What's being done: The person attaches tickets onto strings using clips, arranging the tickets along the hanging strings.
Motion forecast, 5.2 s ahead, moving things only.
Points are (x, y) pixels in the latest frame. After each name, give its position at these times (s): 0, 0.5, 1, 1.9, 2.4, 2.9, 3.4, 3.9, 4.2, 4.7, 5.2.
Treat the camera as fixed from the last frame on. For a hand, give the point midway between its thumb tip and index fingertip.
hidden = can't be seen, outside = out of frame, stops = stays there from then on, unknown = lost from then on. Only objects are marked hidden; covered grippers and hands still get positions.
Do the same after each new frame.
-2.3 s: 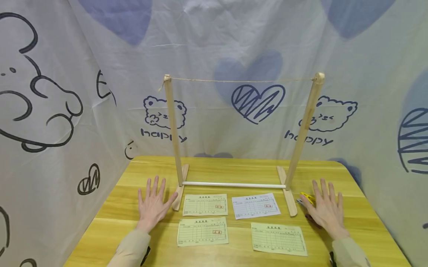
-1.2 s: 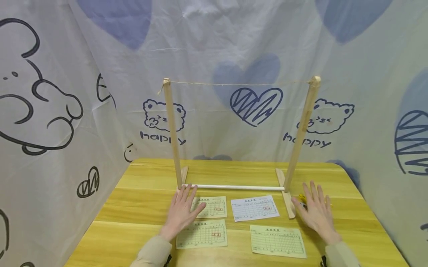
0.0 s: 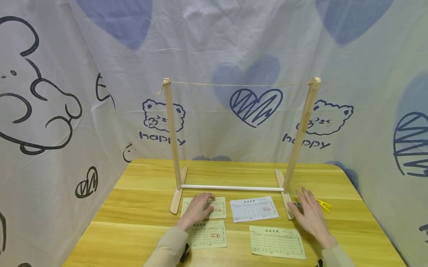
yellow ticket with red stamp: (207, 208) (207, 208) (207, 208) (207, 208) (207, 208) (206, 207) (204, 205) (204, 203) (204, 201) (203, 198) (204, 194)
left hand: (213, 199) (212, 200) (212, 199) (212, 200) (212, 199) (210, 196) (208, 191) (206, 188) (204, 187) (202, 183) (201, 180)

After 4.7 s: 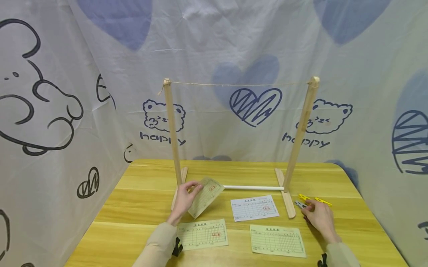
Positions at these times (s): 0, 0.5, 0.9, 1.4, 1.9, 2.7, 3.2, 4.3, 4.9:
yellow ticket with red stamp: (204, 197) (205, 193) (204, 188) (203, 181) (202, 174) (199, 166) (197, 160) (198, 149) (195, 143)
gray clothespin: (302, 205) (302, 203) (303, 200) (304, 197) (303, 192) (301, 184) (300, 177) (296, 160) (290, 145)
left hand: (203, 183) (201, 180) (199, 175) (198, 171) (196, 163) (192, 155) (190, 149) (188, 139) (186, 132)
right hand: (299, 202) (300, 201) (300, 198) (299, 194) (299, 190) (298, 182) (296, 174) (296, 160) (292, 142)

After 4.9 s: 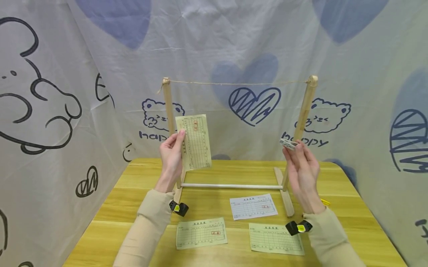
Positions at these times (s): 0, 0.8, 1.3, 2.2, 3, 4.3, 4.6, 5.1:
yellow ticket with red stamp: (194, 142) (192, 135) (191, 132) (190, 125) (189, 121) (189, 117) stops
gray clothespin: (288, 144) (277, 126) (270, 115) (257, 95) (236, 79) (206, 75) (199, 74) (194, 75)
left hand: (184, 131) (183, 124) (182, 121) (181, 114) (180, 110) (180, 105) stops
right hand: (291, 141) (282, 123) (275, 112) (262, 90) (241, 75) (209, 68) (200, 67) (194, 67)

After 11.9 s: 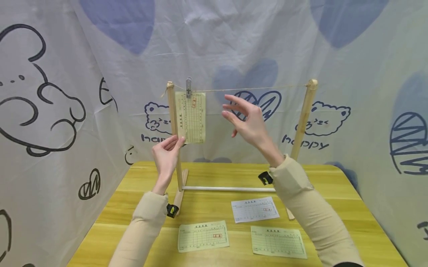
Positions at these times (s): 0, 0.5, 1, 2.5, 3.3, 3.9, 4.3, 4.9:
yellow ticket with red stamp: (203, 236) (203, 236) (203, 236) (208, 231) (207, 229) (206, 226) (207, 225) (207, 223)
left hand: (182, 137) (186, 158) (193, 184) (213, 216) (210, 218) (210, 215) (210, 213) (208, 210)
right hand: (221, 107) (259, 153) (287, 183) (322, 206) (321, 210) (319, 211) (312, 214) (311, 220)

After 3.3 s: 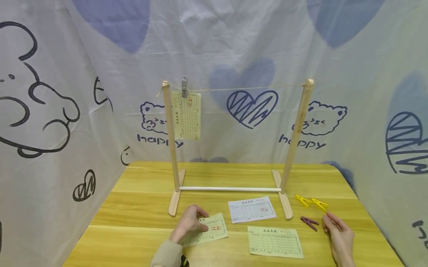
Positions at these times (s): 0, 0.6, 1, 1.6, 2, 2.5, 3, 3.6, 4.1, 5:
yellow ticket with red stamp: (203, 230) (203, 227) (204, 226) (204, 224) (203, 224) (203, 224) (204, 224) (204, 225) (204, 224) (204, 221)
purple clothespin: (309, 222) (309, 222) (309, 222) (309, 222) (308, 220) (307, 218) (305, 216) (305, 216) (305, 216) (306, 211)
left hand: (207, 219) (207, 216) (207, 214) (205, 211) (205, 211) (205, 211) (205, 211) (205, 211) (205, 211) (205, 206)
right hand: (318, 209) (316, 210) (309, 214) (308, 220) (307, 218) (305, 217) (304, 217) (302, 215) (302, 215) (303, 207)

